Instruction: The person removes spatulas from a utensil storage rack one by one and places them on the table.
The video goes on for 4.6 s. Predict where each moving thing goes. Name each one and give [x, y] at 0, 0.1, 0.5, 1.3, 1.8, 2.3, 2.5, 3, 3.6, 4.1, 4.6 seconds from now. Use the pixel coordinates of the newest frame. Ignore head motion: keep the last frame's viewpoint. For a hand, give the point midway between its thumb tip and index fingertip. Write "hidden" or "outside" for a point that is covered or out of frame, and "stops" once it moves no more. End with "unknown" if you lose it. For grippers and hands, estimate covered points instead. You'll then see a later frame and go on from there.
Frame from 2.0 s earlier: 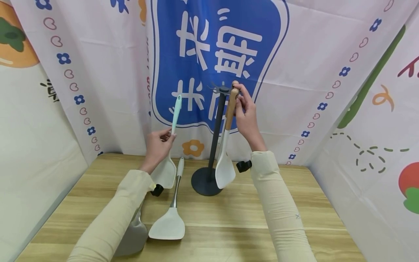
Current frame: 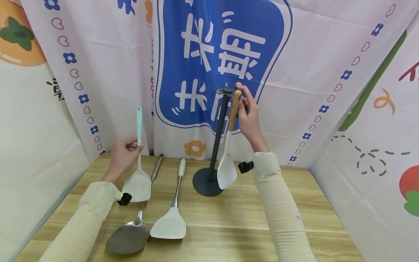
mint-handled white spatula: [139, 154] [137, 156] [129, 162] [117, 179] [114, 186] [113, 190] stops
left hand: [135, 143] [133, 144] [128, 149] [119, 166] [117, 172] [117, 175] [117, 176] [118, 179] [118, 180] [118, 180] [119, 173]

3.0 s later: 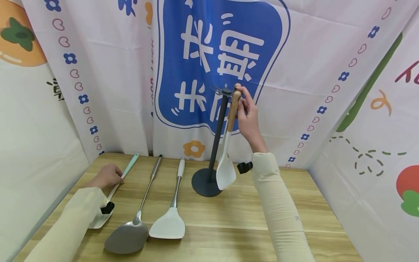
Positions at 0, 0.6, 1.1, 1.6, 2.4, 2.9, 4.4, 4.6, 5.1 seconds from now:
mint-handled white spatula: [113, 191] [114, 191] [114, 190] [115, 190] [99, 202] [86, 212] stops
gray-handled beige spatula: hidden hidden hidden hidden hidden hidden [237, 130] [238, 130] [239, 139]
left hand: [117, 179] [117, 180] [117, 180] [118, 173] [183, 99] [214, 92] stops
right hand: [232, 94] [232, 94] [232, 94] [235, 95] [225, 120] [227, 117] [234, 116] [235, 116] [239, 123]

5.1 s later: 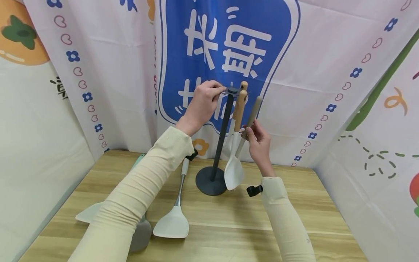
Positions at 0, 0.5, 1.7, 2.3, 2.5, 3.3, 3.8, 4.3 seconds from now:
gray-handled beige spatula: [244, 138] [245, 147] [254, 163] [255, 168] [256, 172] [254, 180] [254, 184] [252, 188]
right hand: [244, 122] [245, 127] [252, 137] [253, 141] [253, 143] [249, 148] [249, 151] [246, 154]

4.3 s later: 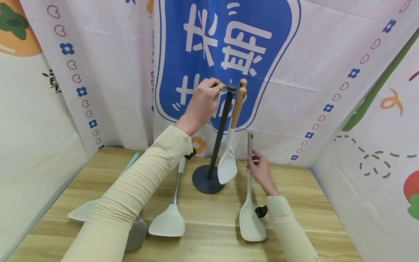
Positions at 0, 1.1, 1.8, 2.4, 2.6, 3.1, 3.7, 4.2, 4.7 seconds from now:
gray-handled beige spatula: [249, 187] [245, 195] [245, 197] stops
right hand: [244, 153] [236, 163] [236, 167] [235, 172] [235, 172] [234, 174] [235, 177] [236, 177] [240, 145]

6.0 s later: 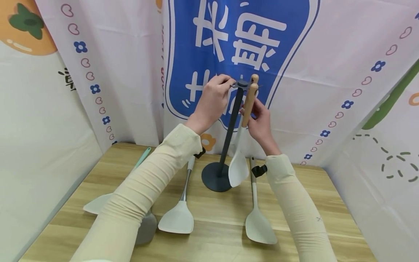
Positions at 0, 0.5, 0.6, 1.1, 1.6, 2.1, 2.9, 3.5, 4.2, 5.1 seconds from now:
wooden-handled white spatula: [244, 121] [244, 121] [245, 120] [248, 122] [254, 126] [257, 132] [264, 142] [269, 146] [276, 155] [282, 168]
right hand: [237, 103] [237, 103] [238, 102] [245, 96] [250, 99] [253, 106] [255, 121] [261, 122] [267, 129] [274, 140]

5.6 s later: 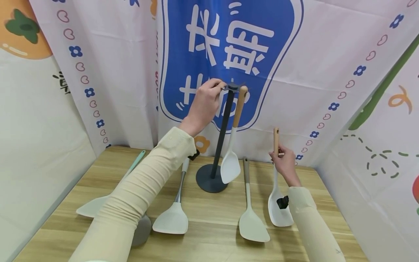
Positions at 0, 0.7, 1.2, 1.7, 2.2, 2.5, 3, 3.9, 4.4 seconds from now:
wooden-handled white spatula: [276, 176] [278, 186] [279, 192] [278, 197] [277, 199] stops
right hand: [267, 147] [268, 157] [267, 164] [265, 170] [263, 173] [263, 172] [262, 174] [262, 178] [262, 178]

